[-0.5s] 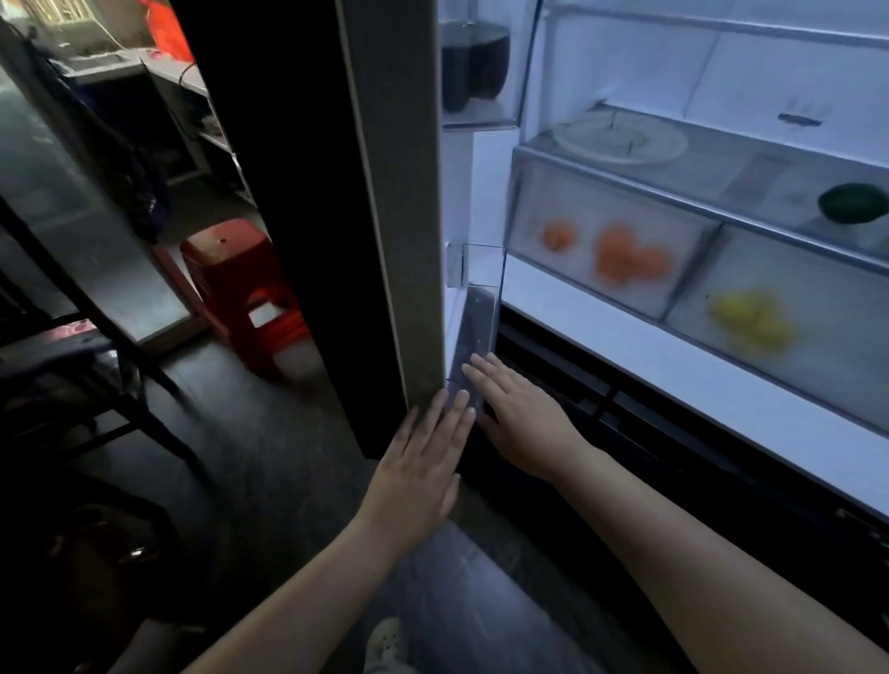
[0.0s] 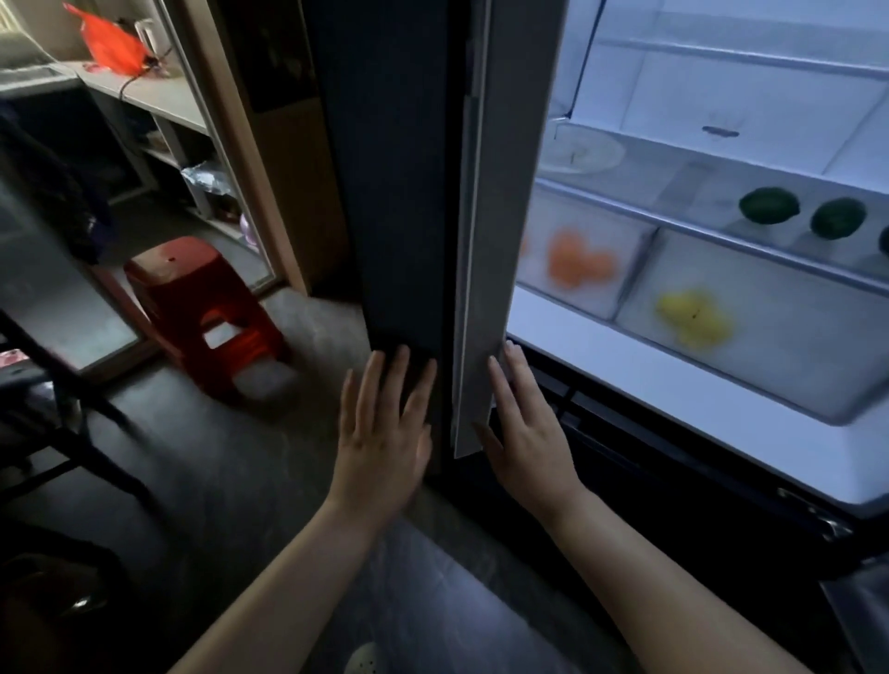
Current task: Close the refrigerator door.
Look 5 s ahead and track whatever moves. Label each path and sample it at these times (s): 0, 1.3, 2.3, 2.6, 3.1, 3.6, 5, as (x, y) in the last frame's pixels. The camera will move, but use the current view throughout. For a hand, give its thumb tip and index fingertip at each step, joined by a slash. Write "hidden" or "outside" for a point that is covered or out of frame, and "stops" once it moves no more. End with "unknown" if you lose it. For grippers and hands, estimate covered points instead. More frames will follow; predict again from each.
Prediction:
black refrigerator door: (424, 208) (450, 82) (459, 21) outside stops
left hand: (421, 427)/(424, 362) (495, 350)/(514, 291) (541, 328)/(573, 265) (629, 371)/(655, 311) outside outside (663, 636)/(760, 619)
right hand: (477, 418)/(489, 358) (528, 364)/(542, 312) (597, 329)/(617, 277) (686, 437)/(745, 391) outside outside outside

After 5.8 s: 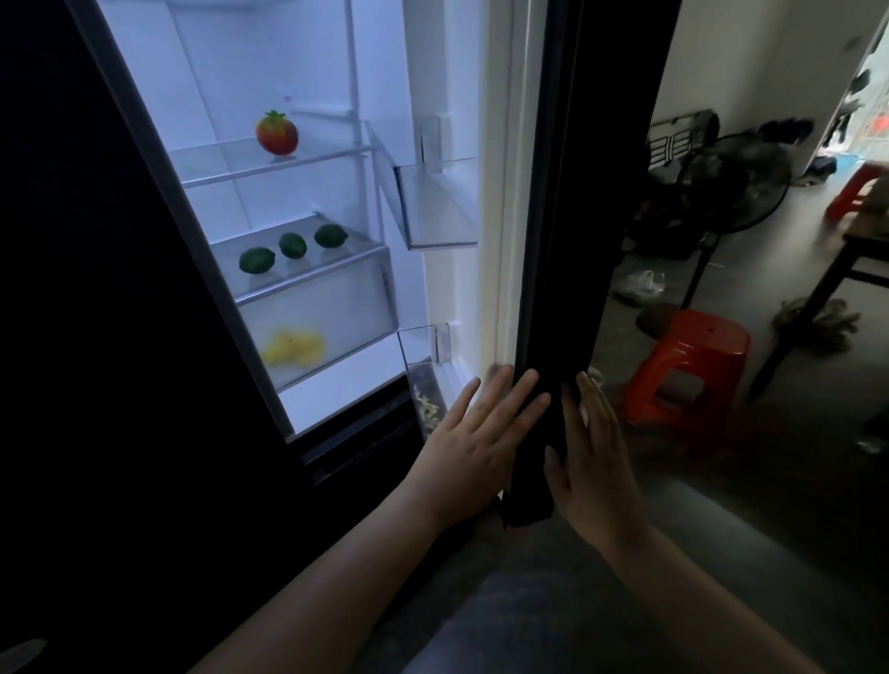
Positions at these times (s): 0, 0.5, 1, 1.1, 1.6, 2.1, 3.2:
black refrigerator door with display and sticker: (535, 229) (493, 222) (424, 221) (416, 217) (416, 176) (400, 149) (334, 114)
left hand: (509, 447)/(536, 387) (431, 443)/(465, 386) (354, 444)/(351, 386) (337, 443)/(330, 382) (312, 374)/(325, 310) (280, 367)/(293, 301) (282, 305)/(240, 248)
right hand: (551, 441)/(568, 384) (496, 452)/(501, 396) (401, 462)/(389, 403) (381, 461)/(364, 403) (361, 355)/(353, 292) (351, 344)/(326, 287) (324, 311)/(294, 250)

